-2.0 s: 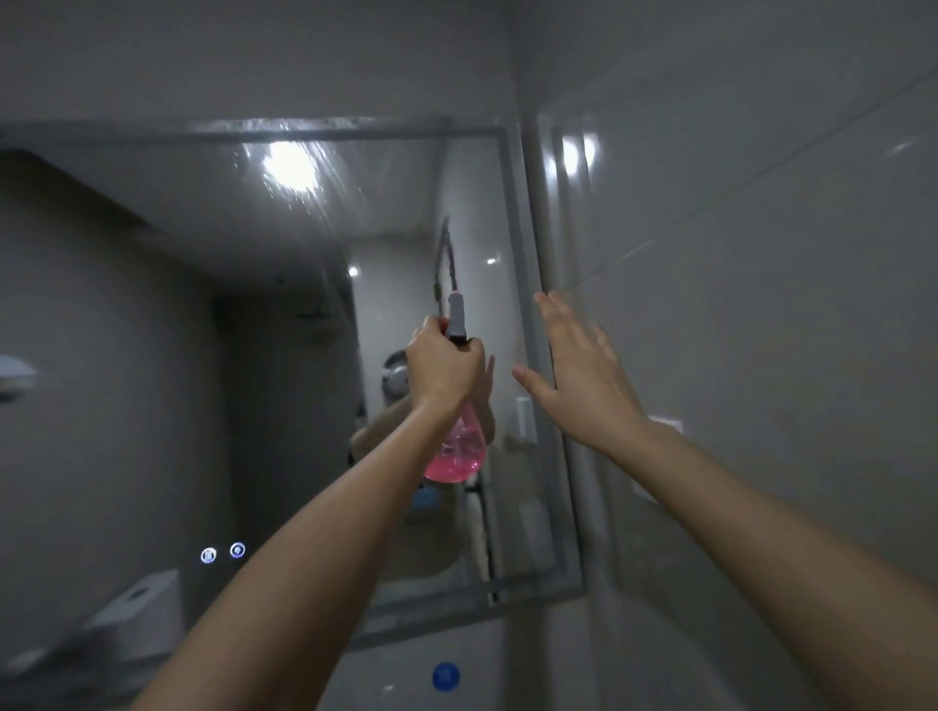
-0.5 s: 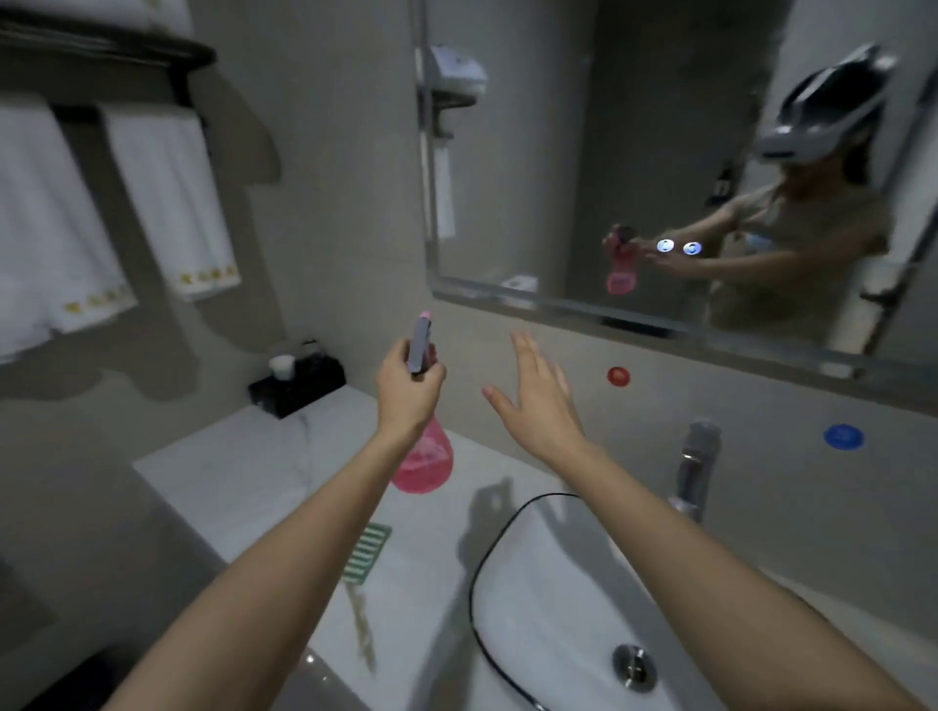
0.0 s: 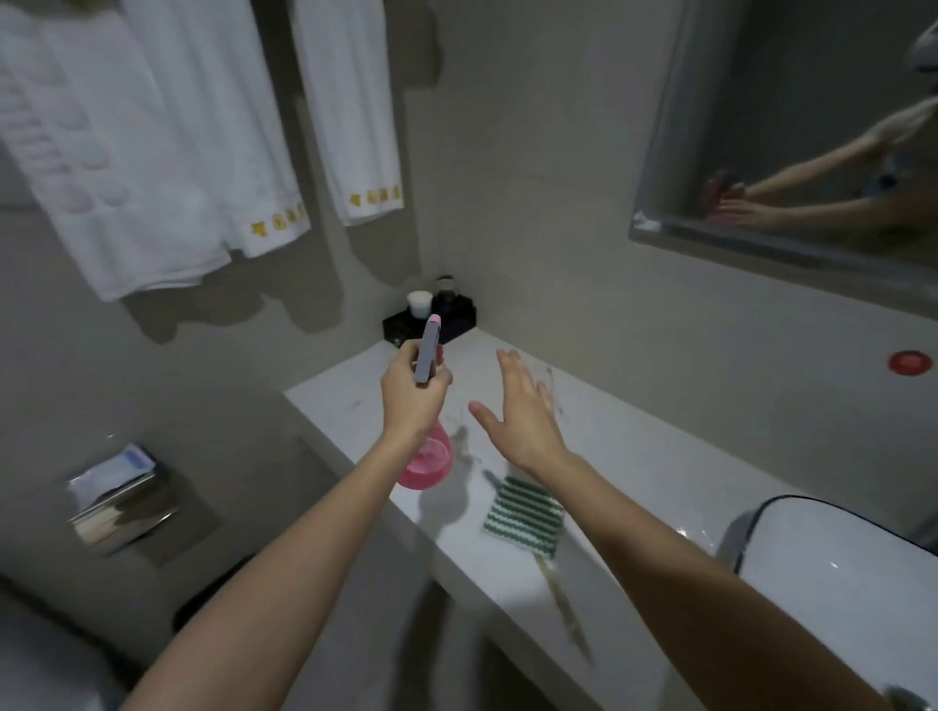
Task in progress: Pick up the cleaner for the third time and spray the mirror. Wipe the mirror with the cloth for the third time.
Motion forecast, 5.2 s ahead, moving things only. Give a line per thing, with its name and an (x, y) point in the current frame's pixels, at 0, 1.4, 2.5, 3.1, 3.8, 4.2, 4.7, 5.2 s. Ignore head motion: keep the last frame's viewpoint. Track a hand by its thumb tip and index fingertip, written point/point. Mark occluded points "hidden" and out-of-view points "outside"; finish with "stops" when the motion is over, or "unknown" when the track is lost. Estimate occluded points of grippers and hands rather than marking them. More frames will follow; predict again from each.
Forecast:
pink spray bottle: (425, 425) (374, 347) (365, 353) (365, 353) (365, 353) (365, 353) hidden hidden
green and white striped cloth: (525, 516) (525, 516) (525, 516) (529, 518) (538, 512) (620, 341) (814, 51) outside
left hand: (443, 373)/(441, 362) (379, 330)/(383, 322) (412, 404)/(412, 382) (476, 474)/(492, 460) (481, 459)/(502, 444) (547, 312)/(568, 288) (651, 106)/(664, 65) outside
right hand: (472, 396)/(503, 344) (379, 343)/(407, 330) (440, 422)/(474, 406) (488, 502)/(523, 486) (532, 504)/(538, 489) (618, 340)/(628, 327) (805, 59)/(837, 26) outside

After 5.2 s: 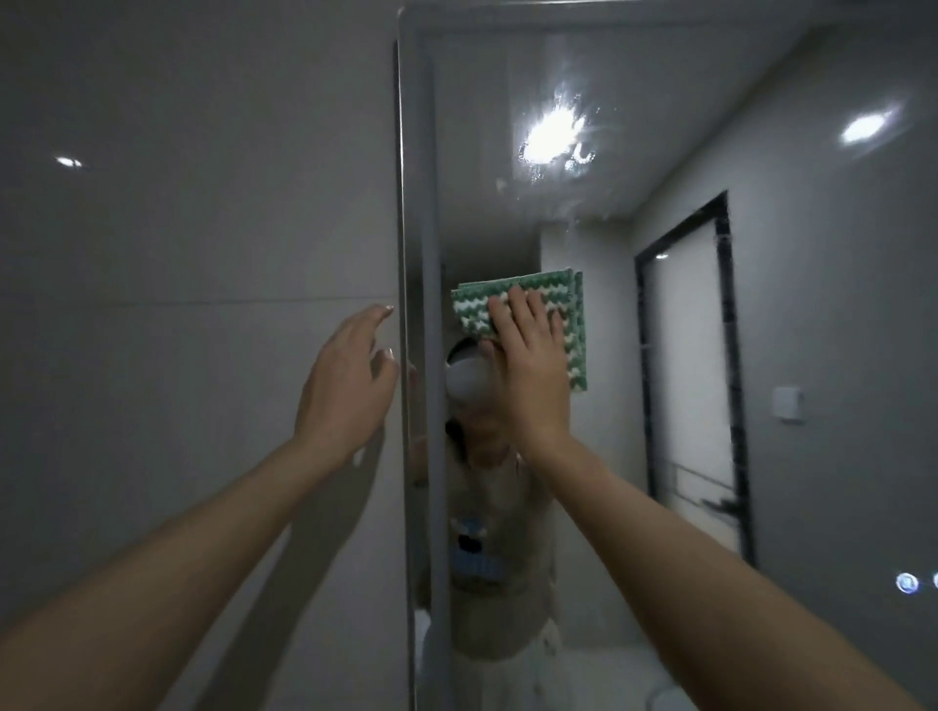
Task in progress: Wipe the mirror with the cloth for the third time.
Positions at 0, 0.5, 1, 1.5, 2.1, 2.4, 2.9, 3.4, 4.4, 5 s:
green and white striped cloth: (525, 325) (459, 178) (436, 37) (457, 199) (476, 443) (486, 564) (484, 673) (461, 699) (761, 664) (883, 659)
left hand: (382, 348)/(386, 304) (363, 214)/(366, 183) (333, 111)/(329, 73) (379, 226)/(383, 204) (395, 456)/(401, 429) (397, 567)/(402, 533) outside/(399, 673) outside/(397, 705) outside/(554, 655) outside/(735, 639)
right hand: (489, 337)/(497, 299) (417, 191)/(423, 134) (391, 45)/outside (415, 215)/(421, 155) (431, 477)/(437, 420) (439, 608)/(443, 545) outside/(441, 660) outside/(409, 698) outside/(726, 673) outside/(859, 673)

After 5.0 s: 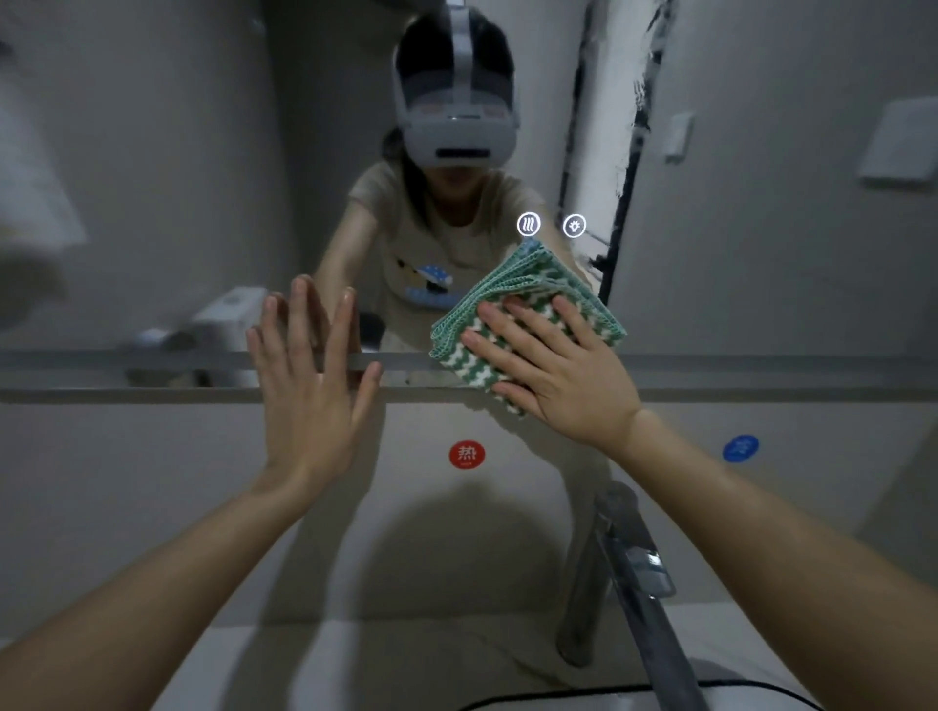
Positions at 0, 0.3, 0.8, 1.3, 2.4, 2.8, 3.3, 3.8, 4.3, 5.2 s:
green and white striped cloth: (528, 324) (598, 322) (855, 326) outside outside outside outside outside outside outside
left hand: (375, 356)/(339, 287) (449, 365)/(427, 298) (673, 365)/(660, 302) (716, 364)/(712, 300) outside outside outside outside outside outside
right hand: (493, 372)/(470, 324) (560, 371)/(538, 324) (802, 373)/(802, 326) (916, 374)/outside outside outside unknown

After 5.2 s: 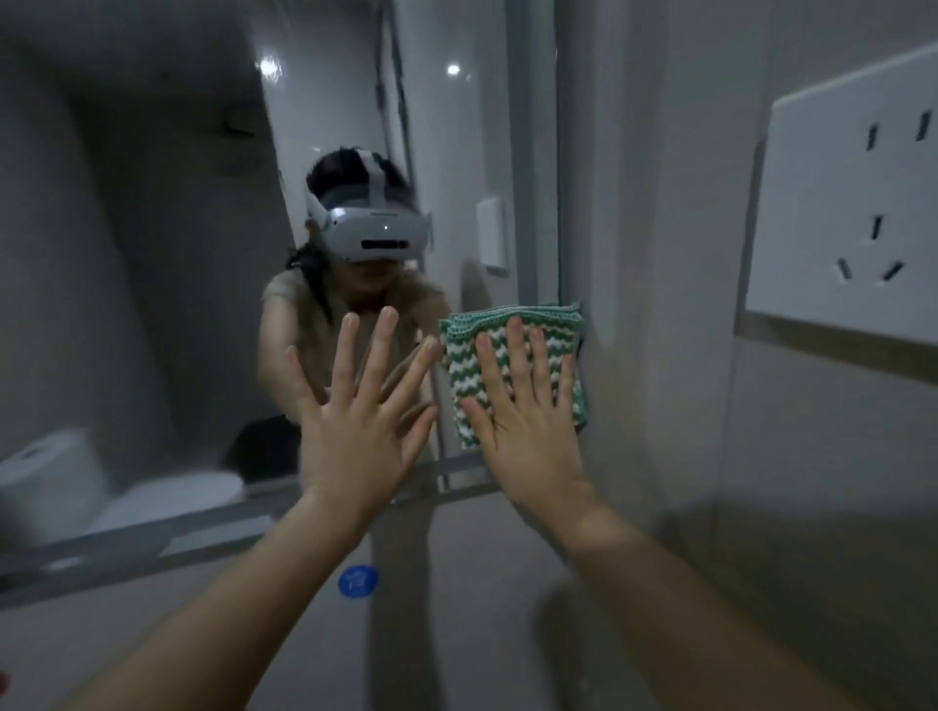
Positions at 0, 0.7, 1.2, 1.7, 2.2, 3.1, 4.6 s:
green and white striped cloth: (514, 372) (437, 393) (191, 433) outside outside outside hidden
left hand: (433, 405)/(424, 336) (280, 454)/(293, 369) (27, 545)/(9, 451) outside outside outside unknown
right hand: (471, 394)/(492, 329) (389, 426)/(401, 358) (143, 488)/(126, 413) outside outside outside unknown

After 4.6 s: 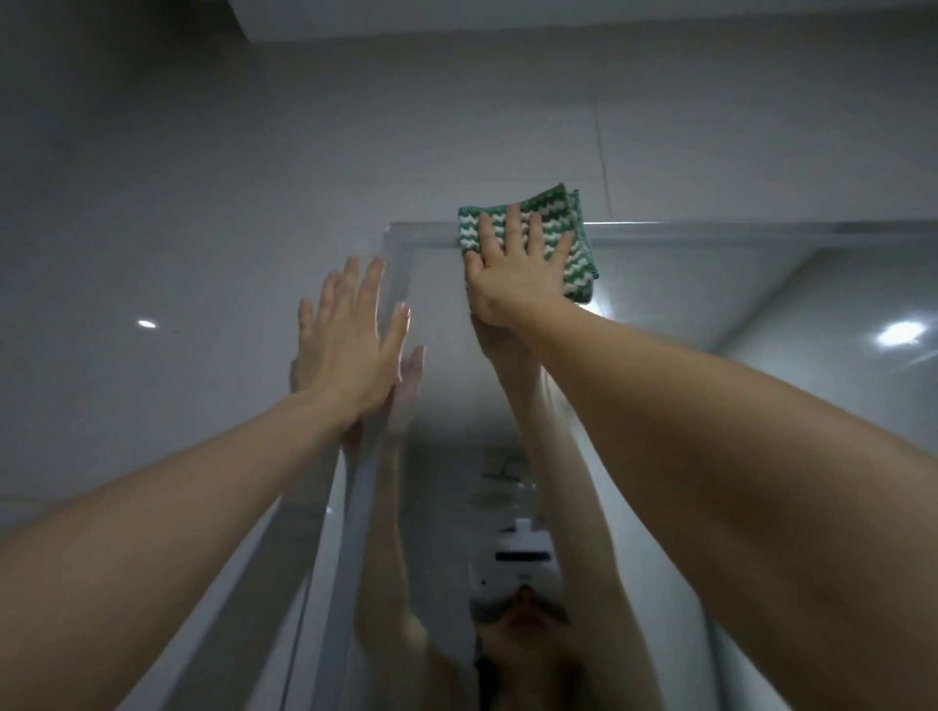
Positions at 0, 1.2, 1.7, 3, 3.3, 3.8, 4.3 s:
green and white striped cloth: (526, 249) (843, 283) outside (801, 289) (626, 265) (849, 244) outside
left hand: (399, 301)/(373, 252) (885, 326)/(828, 253) outside (747, 367)/(688, 315) (597, 345)/(557, 294) (856, 329)/(790, 274) outside
right hand: (471, 247)/(486, 207) (795, 281)/(793, 237) outside (745, 288)/(746, 240) (576, 273)/(576, 229) (803, 246)/(793, 205) outside

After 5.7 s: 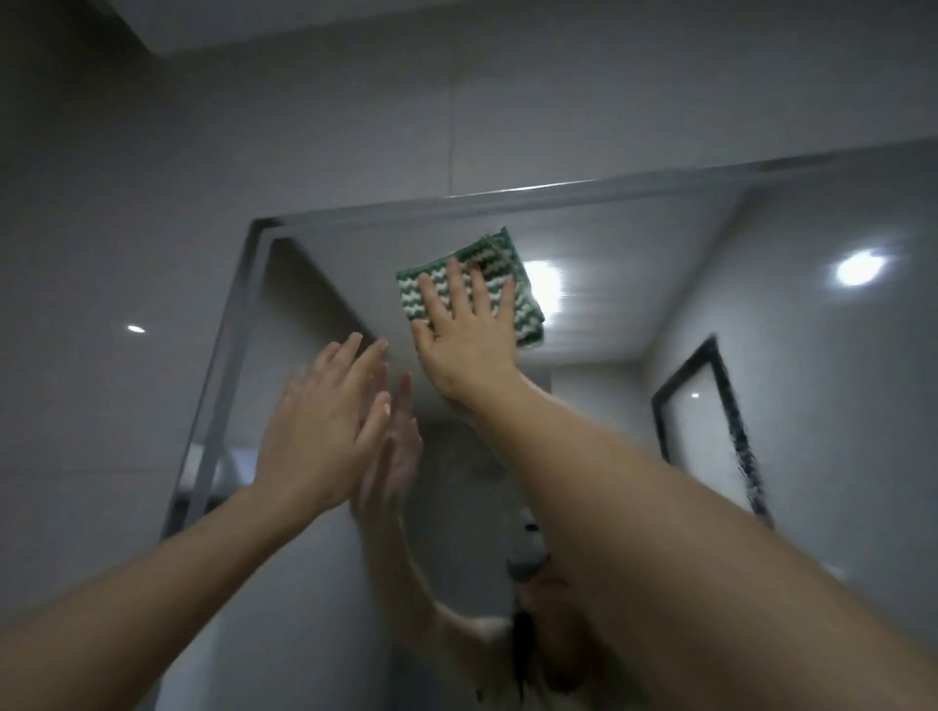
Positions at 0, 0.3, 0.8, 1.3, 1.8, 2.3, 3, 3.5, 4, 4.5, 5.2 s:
green and white striped cloth: (471, 296) (467, 306) (823, 340) outside (935, 384) (459, 415) (568, 477) outside outside (671, 636) (488, 702)
left hand: (389, 393)/(380, 340) (408, 386)/(383, 338) (765, 413)/(688, 337) outside/(861, 367) (781, 465)/(716, 392) (328, 529)/(331, 458) (482, 569)/(478, 486) (811, 631)/(747, 524) (803, 664)/(735, 551) outside/(440, 641) outside
right hand: (415, 316)/(424, 268) (418, 334)/(415, 288) (777, 366)/(750, 309) outside/(921, 293) (857, 396)/(865, 326) (395, 436)/(410, 379) (521, 527)/(501, 456) outside/(918, 450) outside (600, 669)/(610, 577) outside/(425, 690)

